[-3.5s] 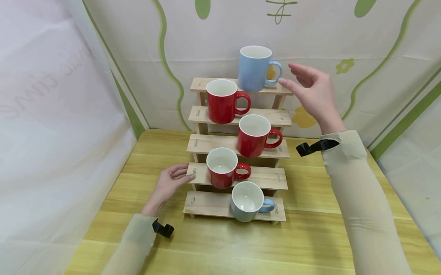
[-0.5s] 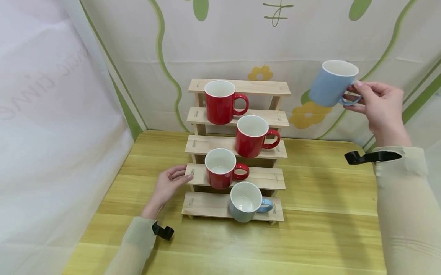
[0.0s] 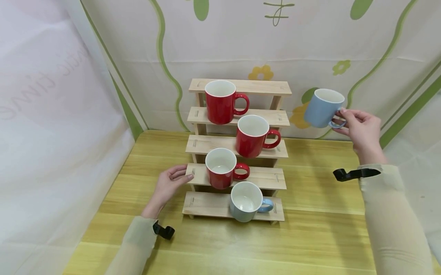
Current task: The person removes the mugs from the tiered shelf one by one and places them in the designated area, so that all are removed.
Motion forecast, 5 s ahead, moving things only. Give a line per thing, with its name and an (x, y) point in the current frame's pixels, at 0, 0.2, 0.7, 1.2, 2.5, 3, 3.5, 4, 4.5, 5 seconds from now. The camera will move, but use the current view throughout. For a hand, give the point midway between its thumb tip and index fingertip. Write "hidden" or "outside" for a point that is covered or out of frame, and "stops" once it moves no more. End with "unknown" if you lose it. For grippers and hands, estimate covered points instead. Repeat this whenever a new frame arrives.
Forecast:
light blue mug: (325, 108) (320, 117) (307, 132) (300, 141) (296, 143) stops
right hand: (343, 110) (336, 119) (322, 135) (312, 143) (306, 149) (305, 152) (305, 151) (320, 133) (316, 107) (286, 97)

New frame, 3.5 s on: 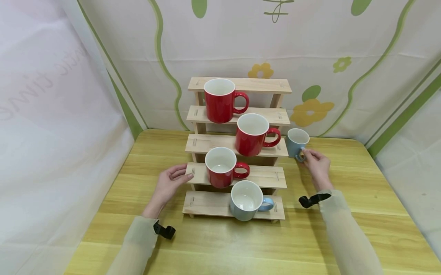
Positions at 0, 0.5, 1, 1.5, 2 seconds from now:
right hand: (306, 150) (320, 132) (316, 105) (286, 96) (258, 95)

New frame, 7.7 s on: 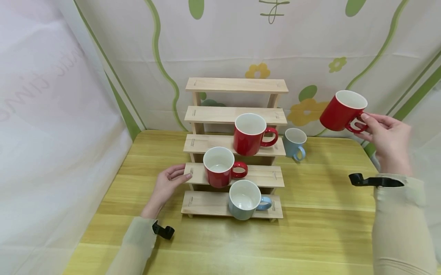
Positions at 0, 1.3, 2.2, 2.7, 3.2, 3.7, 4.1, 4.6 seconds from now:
red mug: hidden (325, 137) (317, 144) (315, 144) (316, 144) (316, 145) (316, 145) (320, 143)

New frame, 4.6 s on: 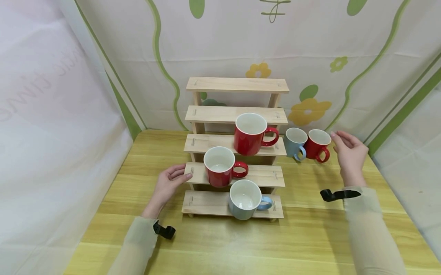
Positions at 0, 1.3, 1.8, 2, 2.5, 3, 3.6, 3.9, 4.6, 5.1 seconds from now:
red mug: (251, 134) (251, 134) (251, 134) (251, 134) (251, 134) (251, 134) (251, 134) (251, 134) (253, 133) (259, 132)
right hand: (338, 132) (286, 127) (274, 130) (272, 129) (269, 129) (268, 129) (269, 130) (270, 131) (273, 133) (279, 132)

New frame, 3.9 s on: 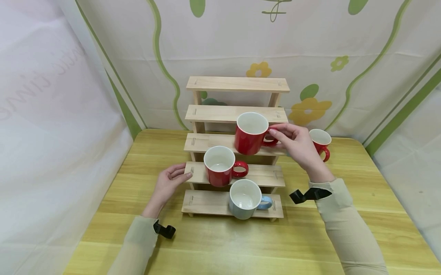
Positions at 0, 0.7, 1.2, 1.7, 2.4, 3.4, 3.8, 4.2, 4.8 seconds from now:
red mug: (252, 134) (254, 133) (260, 132) (272, 131) (294, 132) (333, 139) (345, 141) (355, 147) (356, 155)
right hand: (270, 131) (273, 132) (280, 132) (293, 132) (319, 135) (360, 146) (372, 148) (378, 155) (374, 163)

